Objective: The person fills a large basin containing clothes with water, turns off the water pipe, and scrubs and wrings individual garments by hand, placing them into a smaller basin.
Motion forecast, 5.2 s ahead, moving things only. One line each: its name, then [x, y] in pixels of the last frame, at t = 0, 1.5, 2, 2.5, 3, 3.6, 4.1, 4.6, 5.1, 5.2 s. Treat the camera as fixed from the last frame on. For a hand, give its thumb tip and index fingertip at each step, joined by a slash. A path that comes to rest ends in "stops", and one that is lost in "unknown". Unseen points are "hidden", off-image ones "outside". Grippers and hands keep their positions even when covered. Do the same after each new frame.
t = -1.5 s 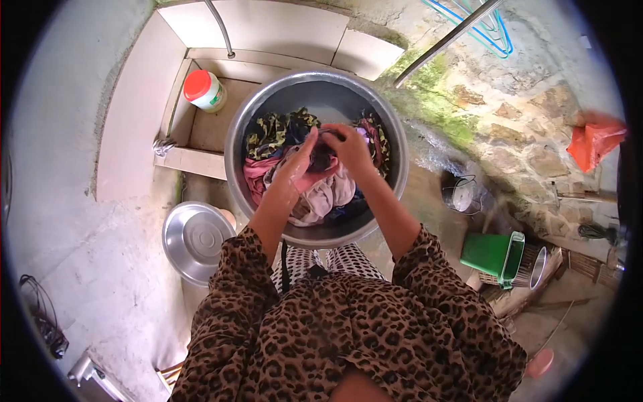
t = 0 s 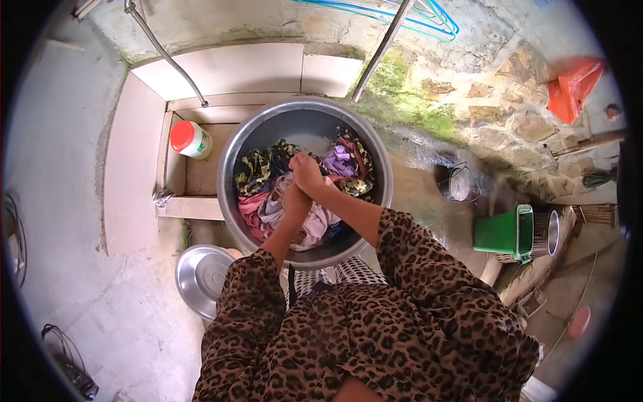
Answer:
lilac underwear: [340, 161] [340, 161] [340, 161] [340, 161] [340, 161] [336, 161] [333, 130] [312, 142] [307, 140] [304, 137]
pale pink garment: [306, 219] [306, 219] [306, 219] [303, 205] [303, 207] [314, 181] stops
camouflage garment: [357, 181] [350, 171] [340, 170] [342, 177] [337, 181] stops
left hand: [309, 184]/[303, 184] [283, 196]/[279, 162] [297, 191]/[302, 164] [296, 197]/[285, 178] [292, 197]/[282, 183] [321, 185]/[316, 174] [312, 141]/[316, 139] [303, 157]/[293, 146] [296, 135]/[302, 138] [289, 136]/[303, 135]
right hand: [292, 159]/[293, 164] [350, 210]/[355, 213] [326, 223]/[324, 213] [323, 218]/[315, 201] [330, 193]/[324, 184] [339, 154]/[341, 156] [346, 106]/[345, 112] [334, 146]/[340, 137] [315, 145]/[313, 142] [306, 148]/[304, 147]

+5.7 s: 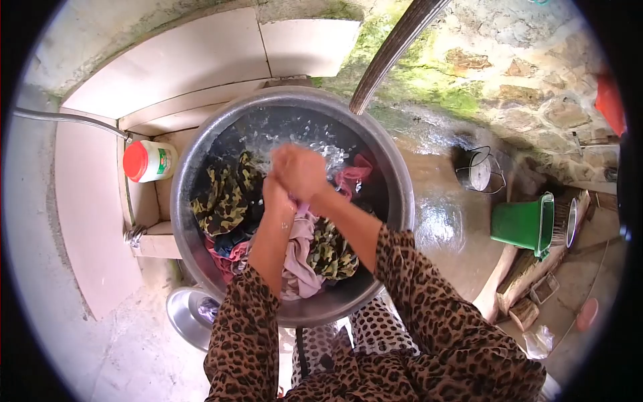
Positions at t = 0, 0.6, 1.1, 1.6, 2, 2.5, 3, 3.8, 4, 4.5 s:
lilac underwear: [302, 207] [272, 179] [297, 194] [297, 174] [277, 187] [296, 180] [313, 161] [289, 188] [304, 175] [302, 167]
left hand: [273, 156]/[291, 150] [250, 161]/[279, 156] [270, 164]/[287, 160] [250, 167]/[256, 168] [255, 172]/[276, 179] [273, 160]/[285, 160] [263, 171]/[266, 173] [279, 168]/[291, 163] [270, 161]/[284, 158] [269, 167]/[276, 171]
right hand: [276, 159]/[281, 161] [283, 195]/[277, 187] [282, 148]/[293, 149] [335, 176]/[331, 170] [265, 231]/[265, 224] [303, 154]/[308, 151] [338, 168]/[337, 167] [283, 159]/[291, 164] [327, 143]/[333, 141] [314, 164]/[313, 158]

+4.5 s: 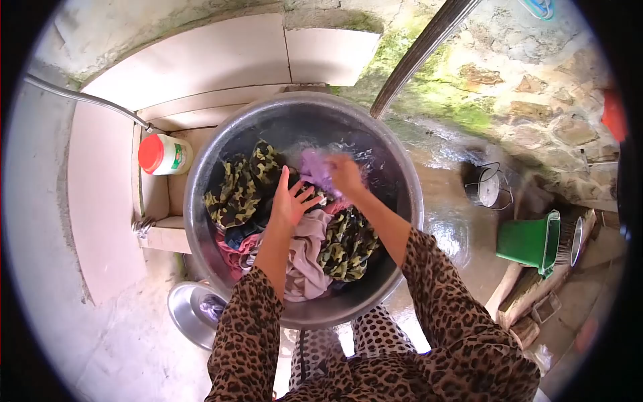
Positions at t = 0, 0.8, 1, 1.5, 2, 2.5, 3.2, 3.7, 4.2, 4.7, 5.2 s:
lilac underwear: [318, 171] [314, 179] [316, 177] [317, 174] [326, 176] [323, 183] [311, 204] [323, 160] [322, 166] [308, 169] [323, 175]
left hand: [287, 167]/[292, 173] [268, 161]/[281, 159] [279, 180]/[269, 172] [287, 197]/[285, 184] [281, 177]/[282, 180] [303, 163]/[318, 162] [303, 153]/[310, 185] [283, 178]/[284, 164] [296, 190]/[294, 179] [238, 184]/[234, 170] [260, 172]/[258, 158]
right hand: [329, 168]/[328, 163] [344, 143]/[348, 153] [363, 163]/[369, 154] [365, 171]/[368, 173] [365, 174]/[370, 161] [334, 169]/[320, 174] [348, 241]/[364, 230] [380, 171]/[369, 155] [344, 186]/[338, 169] [397, 179]/[393, 169] [383, 165]/[383, 155]

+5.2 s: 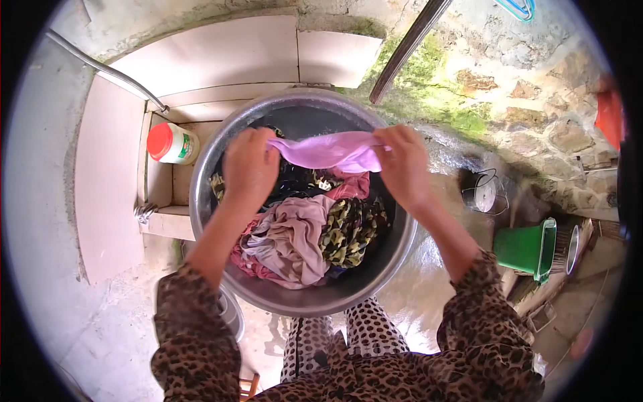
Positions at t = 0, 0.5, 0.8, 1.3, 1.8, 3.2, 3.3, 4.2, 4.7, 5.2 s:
lilac underwear: [328, 151] [316, 155] [332, 151] [342, 166] [335, 202] [307, 223] [300, 228] [192, 280] [172, 289] [207, 316]
left hand: [271, 147]/[271, 135] [328, 171]/[332, 158] [305, 148]/[299, 136] [314, 190]/[325, 195] [317, 184]/[340, 186] [286, 217]/[312, 235] [268, 229]/[295, 252] [303, 234]/[284, 232] [178, 296]/[176, 299] [230, 333]/[241, 343]
right hand: [380, 144]/[381, 135] [329, 172]/[327, 157] [346, 152]/[341, 136] [342, 174]/[346, 162] [342, 187]/[344, 169] [298, 176]/[275, 173] [318, 173]/[262, 167] [285, 192]/[292, 198] [257, 248]/[245, 216] [272, 244]/[253, 212]

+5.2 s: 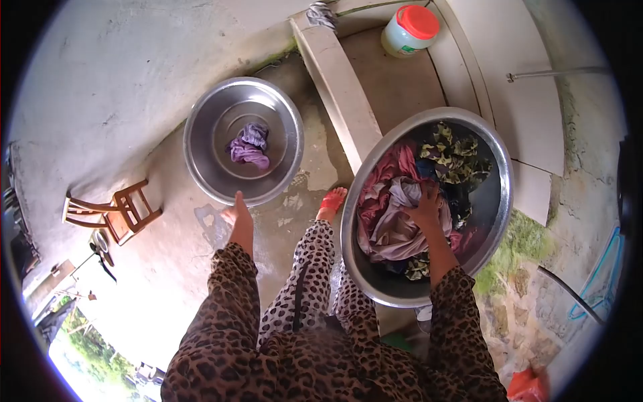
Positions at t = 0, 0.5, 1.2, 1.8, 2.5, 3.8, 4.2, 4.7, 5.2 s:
small metal basin: [243, 142] [243, 141] [242, 141] [243, 140] [233, 157] [301, 305] [308, 306] [316, 304] [316, 304]
pale pink garment: [402, 223] [402, 220] [403, 220] [409, 221] [404, 218] [404, 250] [400, 254] [401, 244] [390, 244]
left hand: [238, 192]/[230, 209] [257, 189]/[265, 188] [259, 186]/[262, 185] [262, 189]/[262, 190] [247, 212]/[246, 212] [323, 312]/[326, 308] [331, 309]/[333, 306] [336, 302]/[339, 297] [328, 309]/[323, 305]
right hand: [403, 210]/[424, 180] [403, 204]/[427, 180] [405, 200]/[427, 180] [417, 203]/[430, 183] [417, 196]/[427, 187] [410, 252]/[411, 246] [404, 249]/[411, 244] [410, 243]/[409, 236] [402, 251]/[401, 239]

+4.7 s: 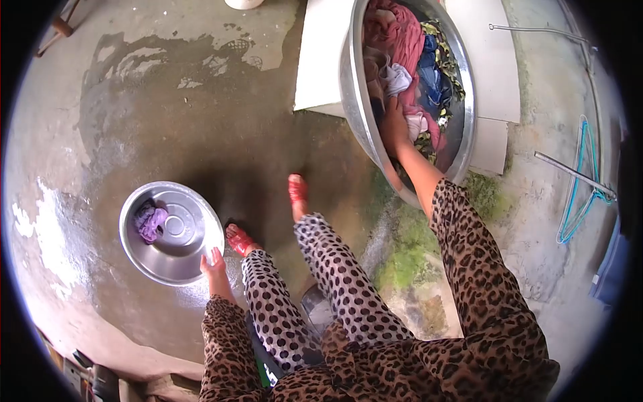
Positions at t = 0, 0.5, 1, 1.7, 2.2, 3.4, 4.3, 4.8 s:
pale pink garment: [394, 88] [373, 83] [495, 130] [411, 115] [398, 109] [417, 100] [474, 101] [440, 104]
left hand: [201, 255]/[206, 251] [212, 191]/[202, 181] [452, 148]/[452, 108] [402, 126]/[400, 88] [389, 110]/[385, 89] [416, 146]/[421, 103] [436, 70]/[441, 85] [437, 108]/[431, 100]
right hand: [387, 115]/[390, 101] [379, 116]/[384, 95] [530, 121]/[525, 113] [414, 135]/[413, 116] [409, 124]/[407, 113] [413, 149]/[414, 123] [494, 137]/[499, 128] [450, 106]/[452, 104]

